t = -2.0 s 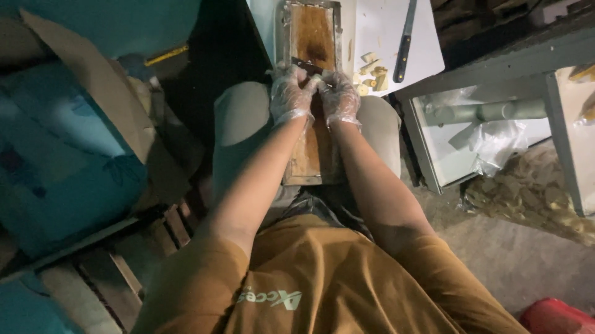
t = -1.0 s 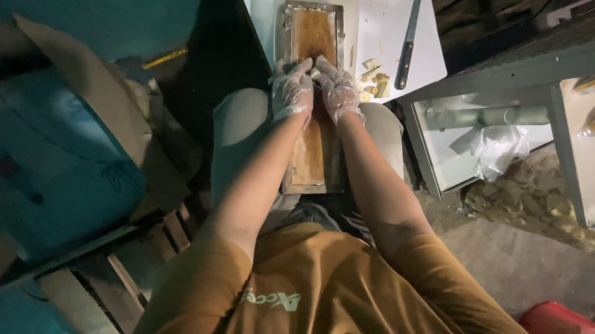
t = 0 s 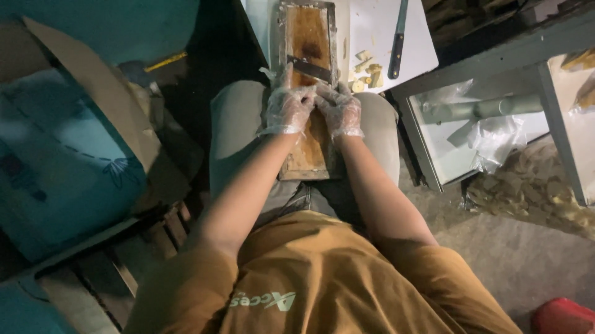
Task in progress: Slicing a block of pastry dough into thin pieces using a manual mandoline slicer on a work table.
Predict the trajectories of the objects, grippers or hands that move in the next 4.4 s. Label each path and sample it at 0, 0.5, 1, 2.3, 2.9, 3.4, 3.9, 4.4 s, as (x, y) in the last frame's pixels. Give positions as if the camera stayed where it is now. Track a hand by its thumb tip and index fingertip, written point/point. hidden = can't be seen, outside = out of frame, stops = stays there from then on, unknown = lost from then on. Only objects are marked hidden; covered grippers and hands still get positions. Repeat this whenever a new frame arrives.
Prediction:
small pale piece of dough: (319, 87) (315, 77) (317, 76) (316, 64) (312, 65) (318, 93) (321, 101) (317, 108)
left hand: (312, 97)/(313, 87) (318, 77)/(315, 74) (319, 63)/(308, 48) (309, 56)/(289, 42) (311, 68)/(309, 55) (315, 94)/(317, 79) (321, 104)/(325, 92) (317, 110)/(321, 102)
right hand: (314, 99)/(317, 88) (314, 80)/(319, 74) (318, 76)/(324, 69) (316, 62)/(320, 55) (321, 64)/(314, 57) (323, 98)/(319, 77) (322, 113)/(325, 94) (324, 116)/(323, 101)

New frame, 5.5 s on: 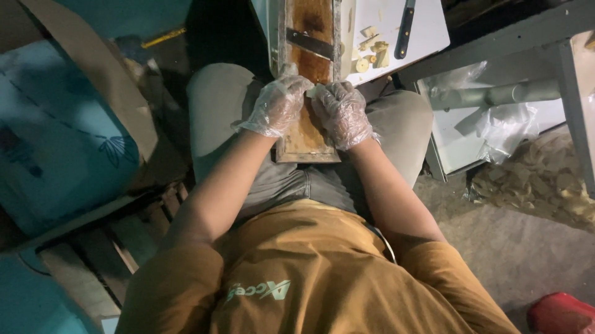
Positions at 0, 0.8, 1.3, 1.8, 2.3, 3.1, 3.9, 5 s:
small pale piece of dough: (314, 91) (316, 82) (317, 80) (315, 79) (317, 78) (317, 72) (317, 75) hidden
left hand: (312, 82)/(308, 80) (311, 92)/(312, 82) (321, 82)/(312, 82) (320, 78)/(308, 82) (318, 76)/(309, 81) (317, 67)/(308, 74) (315, 66)/(309, 74) (301, 69)/(305, 61)
right hand: (308, 104)/(310, 93) (321, 97)/(322, 92) (324, 85)/(323, 74) (334, 71)/(335, 64) (350, 64)/(353, 57) (316, 74)/(320, 60) (349, 62)/(350, 60) (339, 63)/(340, 60)

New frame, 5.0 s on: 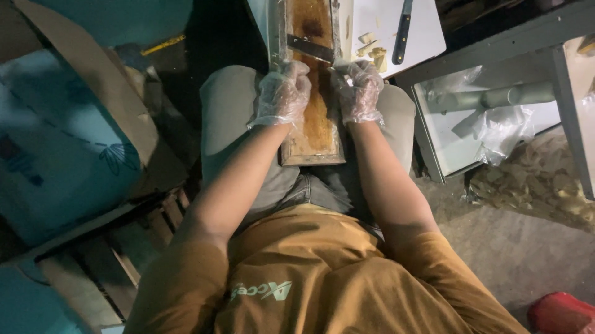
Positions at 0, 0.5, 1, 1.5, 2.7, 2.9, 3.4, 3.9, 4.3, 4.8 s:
small pale piece of dough: hidden hidden hidden (308, 81) (316, 85) (316, 82) (316, 62) (317, 57) stops
left hand: (302, 77)/(306, 69) (302, 82)/(302, 66) (306, 82)/(303, 66) (308, 91)/(307, 64) (316, 80)/(311, 79) (312, 73)/(311, 74) (308, 63)/(306, 55) (312, 56)/(307, 59) (313, 62)/(307, 54) (313, 55)/(307, 56)
right hand: (339, 71)/(340, 68) (325, 64)/(327, 56) (346, 64)/(339, 61) (319, 88)/(319, 70) (313, 93)/(313, 80) (313, 91)/(313, 80) (320, 66)/(331, 50) (317, 60)/(333, 45) (320, 57)/(326, 49) (320, 56)/(325, 51)

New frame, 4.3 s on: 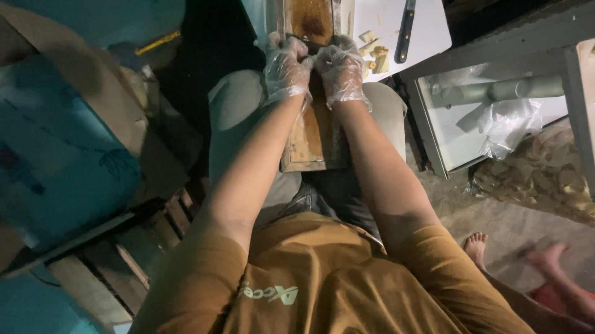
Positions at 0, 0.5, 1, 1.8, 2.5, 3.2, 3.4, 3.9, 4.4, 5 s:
small pale piece of dough: (312, 59) (311, 55) (312, 54) (313, 53) (313, 91) (316, 63) (317, 63) (316, 61) (314, 54) (312, 48)
left hand: (310, 63)/(304, 56) (310, 55)/(304, 58) (308, 48)/(304, 49) (304, 45)/(303, 50) (320, 83)/(310, 84) (306, 63)/(296, 44) (309, 63)/(305, 61) (307, 60)/(308, 69) (310, 52)/(309, 61) (305, 41)/(306, 38)
right hand: (318, 58)/(324, 49) (318, 56)/(323, 49) (318, 48)/(321, 44) (313, 56)/(336, 27) (318, 93)/(319, 82) (319, 71)/(330, 56) (321, 66)/(331, 55) (320, 62)/(329, 58) (324, 54)/(335, 45) (310, 46)/(334, 25)

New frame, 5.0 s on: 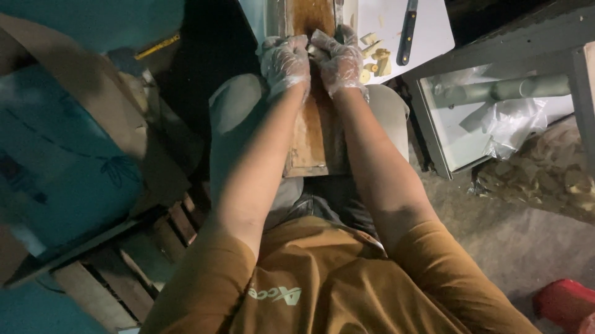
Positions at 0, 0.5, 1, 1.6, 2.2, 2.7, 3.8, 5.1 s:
small pale piece of dough: (312, 50) (314, 53) (313, 59) (321, 62) (315, 61) stops
left hand: (306, 43)/(307, 40) (314, 52)/(304, 43) (309, 49)/(306, 55) (309, 55)/(295, 42) (321, 57)/(270, 28) (320, 54)/(272, 35) (320, 51)/(272, 35) (316, 57)/(319, 59)
right hand: (310, 47)/(334, 26) (324, 62)/(321, 48) (319, 65)/(322, 52) (320, 72)/(338, 52) (322, 63)/(336, 47) (322, 61)/(333, 51) (322, 55)/(332, 51) (323, 62)/(329, 50)

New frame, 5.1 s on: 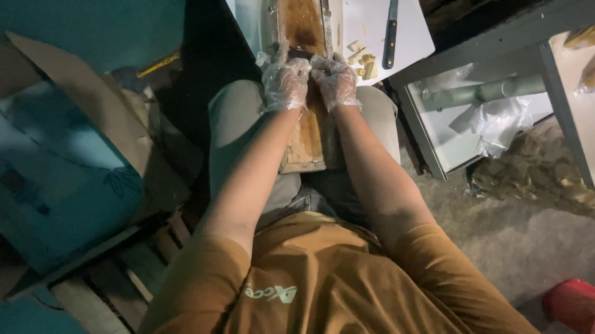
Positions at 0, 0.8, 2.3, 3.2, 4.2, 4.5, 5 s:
left hand: (307, 67)/(309, 68) (306, 78)/(306, 69) (300, 88)/(300, 78) (301, 84)/(302, 75) (307, 69)/(301, 68) (308, 78)/(304, 73) (302, 86)/(303, 71)
right hand: (314, 70)/(318, 59) (311, 80)/(310, 68) (310, 68)/(315, 66) (307, 74)/(309, 70) (307, 77)/(314, 67) (305, 71)/(312, 68) (307, 79)/(304, 68)

